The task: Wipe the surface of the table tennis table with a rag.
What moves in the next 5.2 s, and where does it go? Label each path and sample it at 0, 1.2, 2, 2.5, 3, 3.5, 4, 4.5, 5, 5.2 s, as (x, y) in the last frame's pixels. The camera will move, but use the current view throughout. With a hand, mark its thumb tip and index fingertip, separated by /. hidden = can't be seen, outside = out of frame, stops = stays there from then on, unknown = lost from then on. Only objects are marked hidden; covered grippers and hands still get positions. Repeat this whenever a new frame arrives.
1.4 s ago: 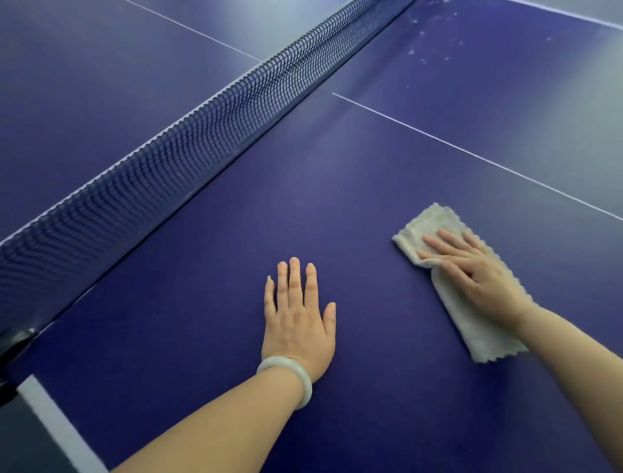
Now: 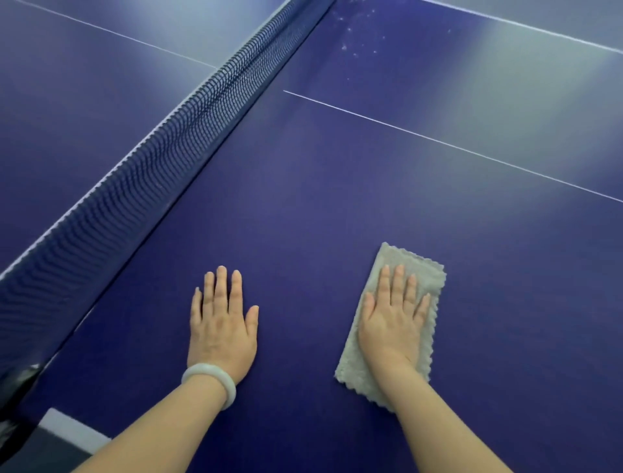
gray rag with scalloped edges: (391, 324) (387, 364) outside outside outside outside outside outside outside outside
left hand: (251, 305)/(229, 273) (248, 305)/(228, 273) (513, 423)/(473, 347) (533, 419)/(457, 350) (535, 362)/(490, 310) outside/(596, 302) outside/(604, 299) outside/(619, 297) outside/(614, 295) outside
right hand: (377, 293)/(394, 267) (356, 345)/(355, 307) (617, 425)/outside outside outside outside outside outside outside outside

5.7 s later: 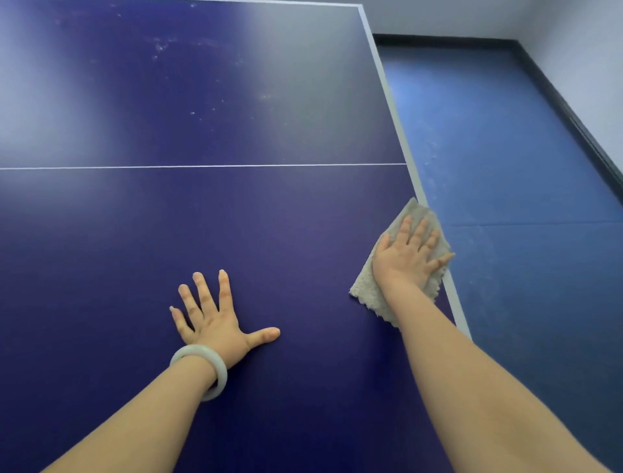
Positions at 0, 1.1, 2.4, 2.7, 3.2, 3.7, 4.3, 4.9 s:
gray rag with scalloped edges: (405, 261) outside (443, 312) (462, 350) (523, 333) (568, 212) (445, 130) (370, 141)
left hand: (283, 325)/(217, 269) outside/(305, 435) outside/(308, 433) outside/(303, 429) (482, 373)/(442, 364) (524, 241)/(491, 242) (400, 175)/(372, 180) (374, 175)/(350, 201)
right hand: (390, 236)/(412, 218) outside (417, 302)/(411, 267) (437, 342)/(430, 301) (487, 308)/(480, 299) (540, 196)/(531, 192) (429, 123)/(424, 122) (373, 155)/(349, 160)

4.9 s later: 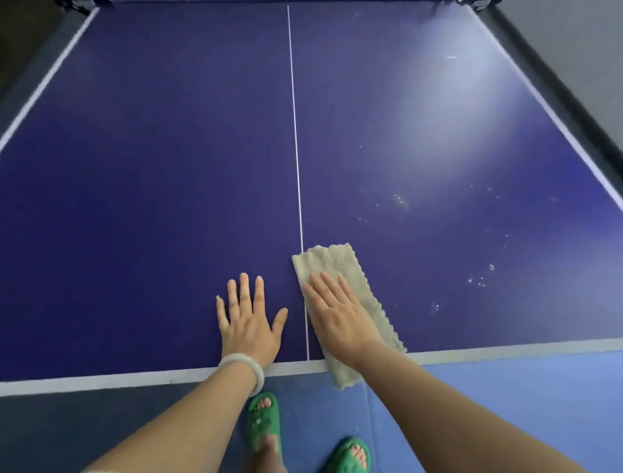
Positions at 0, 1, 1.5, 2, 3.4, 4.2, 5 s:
gray rag with scalloped edges: (344, 310) (350, 294) (349, 297) (381, 298) (409, 270) (353, 197) (376, 248)
left hand: (280, 304)/(253, 279) (275, 309)/(254, 284) (275, 310)/(253, 284) (320, 268)/(304, 247) (335, 255)/(314, 233) stops
right hand: (317, 310)/(309, 282) (327, 279)/(331, 252) (327, 282)/(332, 254) (354, 290)/(353, 261) (383, 273)/(369, 248) (333, 197)/(320, 183) (352, 246)/(348, 221)

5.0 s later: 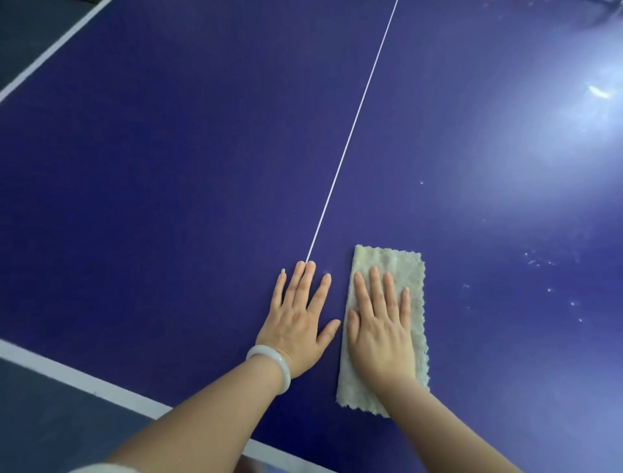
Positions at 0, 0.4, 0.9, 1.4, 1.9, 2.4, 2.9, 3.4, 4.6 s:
gray rag with scalloped edges: (386, 328) (350, 287) (402, 324) (428, 363) (497, 416) (553, 353) (562, 362) (556, 428) outside
left hand: (334, 317)/(322, 276) (279, 305)/(268, 268) (278, 303)/(268, 264) (317, 314)/(311, 273) (394, 315)/(368, 275) (383, 312)/(364, 279) (390, 314)/(366, 278) (384, 315)/(366, 279) (497, 391)/(457, 347)
right hand: (358, 312)/(366, 277) (323, 271)/(325, 240) (385, 298)/(405, 271) (412, 333)/(432, 303) (472, 382)/(488, 347) (537, 323)/(557, 297) (547, 332)/(567, 307) (532, 397)/(543, 359) (622, 433)/outside

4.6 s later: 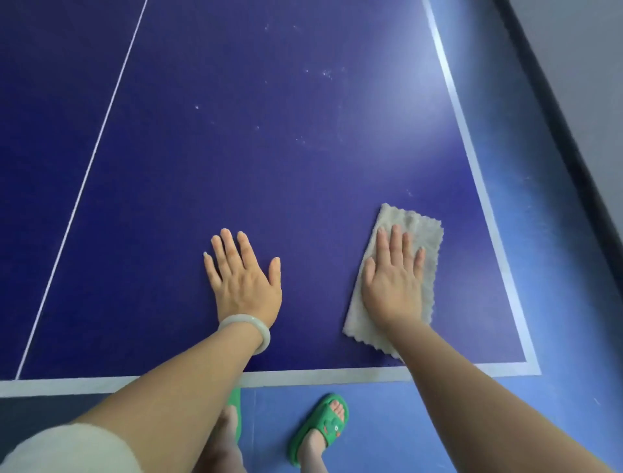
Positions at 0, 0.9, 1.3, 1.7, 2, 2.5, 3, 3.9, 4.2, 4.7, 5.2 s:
gray rag with scalloped edges: (395, 279) (424, 302) (383, 302) (418, 274) (434, 307) (431, 298) (369, 256) (339, 228) (267, 228) (255, 209) (207, 174)
left hand: (272, 261)/(235, 236) (270, 260)/(235, 235) (269, 260)/(235, 236) (266, 261)/(234, 236) (264, 260)/(234, 236) (267, 258)/(235, 236) (263, 258)/(235, 238) (160, 210)/(133, 194) (149, 204)/(127, 192) (149, 204)/(131, 193) (152, 204)/(133, 193)
right hand: (374, 259)/(385, 229) (397, 297)/(388, 263) (352, 298)/(347, 263) (399, 251)/(413, 225) (404, 298)/(399, 265) (401, 284)/(399, 252) (340, 243)/(344, 212) (317, 212)/(324, 185) (241, 217)/(246, 186) (229, 208)/(218, 183) (181, 177)/(167, 156)

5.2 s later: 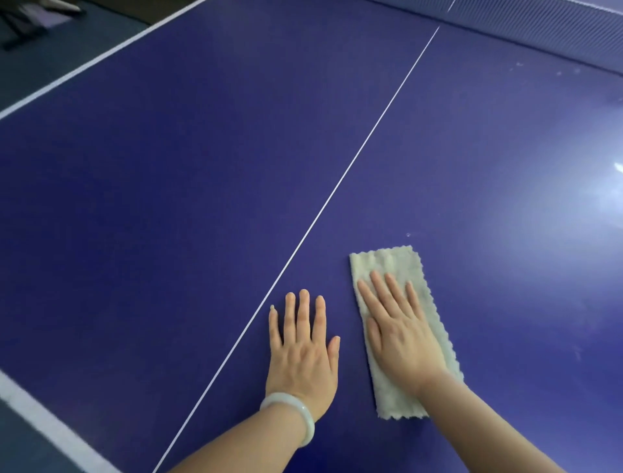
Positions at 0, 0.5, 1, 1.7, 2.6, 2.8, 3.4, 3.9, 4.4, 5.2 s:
gray rag with scalloped edges: (402, 331) (423, 263) (515, 360) outside outside outside outside outside outside outside
left hand: (333, 337)/(314, 305) (331, 337)/(313, 303) (331, 338)/(312, 303) (327, 338)/(313, 302) outside outside outside outside outside outside
right hand: (372, 318)/(364, 283) (404, 241)/(415, 218) (498, 328)/(522, 306) (430, 462)/(440, 410) outside outside outside outside outside outside

